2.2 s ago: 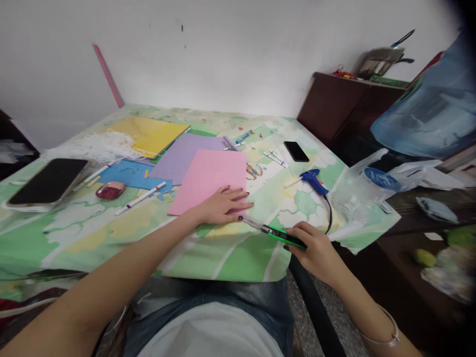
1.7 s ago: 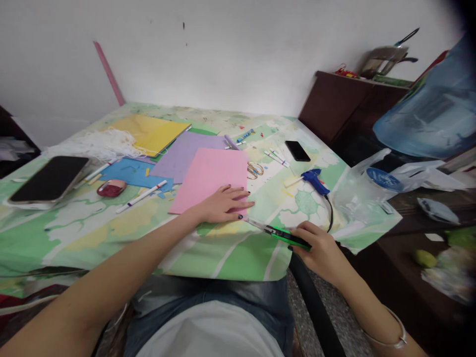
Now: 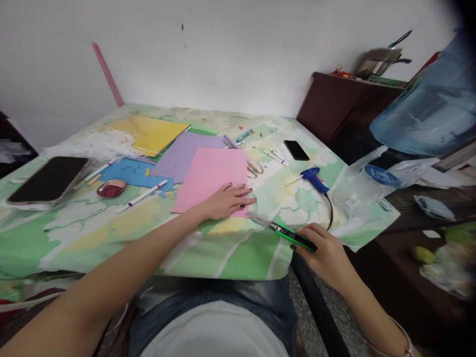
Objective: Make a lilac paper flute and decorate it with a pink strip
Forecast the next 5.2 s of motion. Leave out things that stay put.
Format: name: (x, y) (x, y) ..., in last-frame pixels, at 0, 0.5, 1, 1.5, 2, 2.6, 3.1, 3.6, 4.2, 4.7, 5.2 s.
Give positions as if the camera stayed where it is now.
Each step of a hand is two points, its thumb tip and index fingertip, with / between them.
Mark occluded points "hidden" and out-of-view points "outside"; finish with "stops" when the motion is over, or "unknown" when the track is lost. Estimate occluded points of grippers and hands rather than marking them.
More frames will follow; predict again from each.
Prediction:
green utility knife: (283, 232) (295, 229) (296, 217) (290, 211) (290, 210) (286, 211) stops
right hand: (299, 243)/(293, 235) (309, 243)/(306, 234) (309, 231)/(307, 222) (303, 217)/(298, 209) (303, 215)/(298, 207) (299, 217)/(294, 208) stops

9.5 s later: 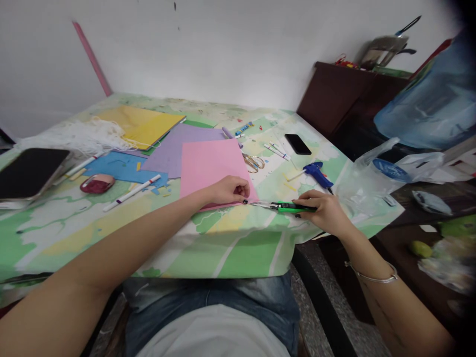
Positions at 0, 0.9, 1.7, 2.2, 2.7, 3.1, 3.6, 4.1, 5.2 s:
left hand: (242, 200)/(247, 198) (253, 201)/(257, 203) (255, 199)/(256, 201) (256, 199)/(256, 202) (256, 199)/(256, 201) (255, 199)/(256, 202) (255, 199)/(256, 201) (256, 199)/(256, 201) (251, 202)/(251, 202)

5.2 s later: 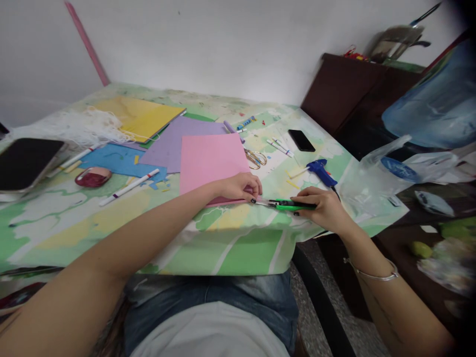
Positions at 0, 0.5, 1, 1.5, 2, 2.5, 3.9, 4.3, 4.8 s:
green utility knife: (283, 204) (283, 205) (282, 204) (284, 205) (282, 206) (279, 205) (292, 196) stops
left hand: (252, 199)/(253, 200) (253, 199)/(254, 200) (254, 199)/(253, 200) (254, 199)/(253, 200) (253, 199)/(253, 200) (253, 199)/(254, 200) (234, 163)/(232, 146) (212, 153)/(199, 136) (213, 149)/(209, 139)
right hand: (297, 209)/(289, 200) (297, 208)/(290, 200) (296, 208)/(288, 201) (296, 208)/(287, 201) (295, 208)/(286, 201) (292, 208)/(284, 201) (309, 204)/(303, 196) (305, 203)/(301, 194) (304, 203)/(300, 193)

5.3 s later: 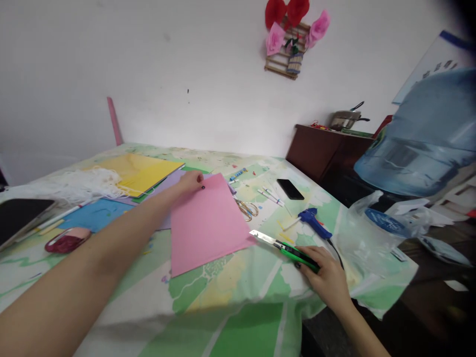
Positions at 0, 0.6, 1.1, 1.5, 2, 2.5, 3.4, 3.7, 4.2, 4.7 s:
green utility knife: (286, 249) (287, 245) (278, 246) (271, 246) (272, 246) (271, 245) (269, 247) (272, 246) stops
right hand: (301, 262)/(295, 249) (301, 258)/(294, 246) (293, 254)/(281, 242) (289, 248)/(273, 238) (289, 247)/(273, 238) (290, 248)/(274, 239) (288, 247)/(271, 241) (291, 248)/(274, 240) stops

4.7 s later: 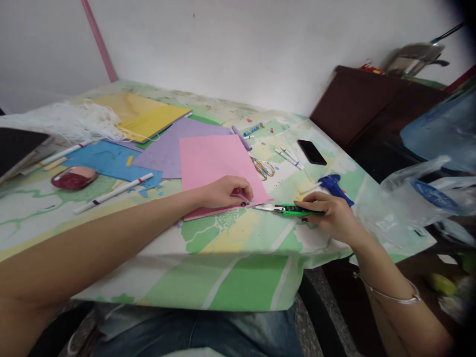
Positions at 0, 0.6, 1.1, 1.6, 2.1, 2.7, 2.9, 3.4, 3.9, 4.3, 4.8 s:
left hand: (241, 201)/(251, 201) (241, 203)/(247, 203) (242, 203)/(246, 203) (240, 201)/(244, 202) (239, 202)/(243, 203) (241, 203)/(244, 202) (240, 202)/(245, 202) (259, 205)/(269, 204) (262, 205)/(266, 204) (259, 205)/(262, 205) (257, 202)/(262, 203)

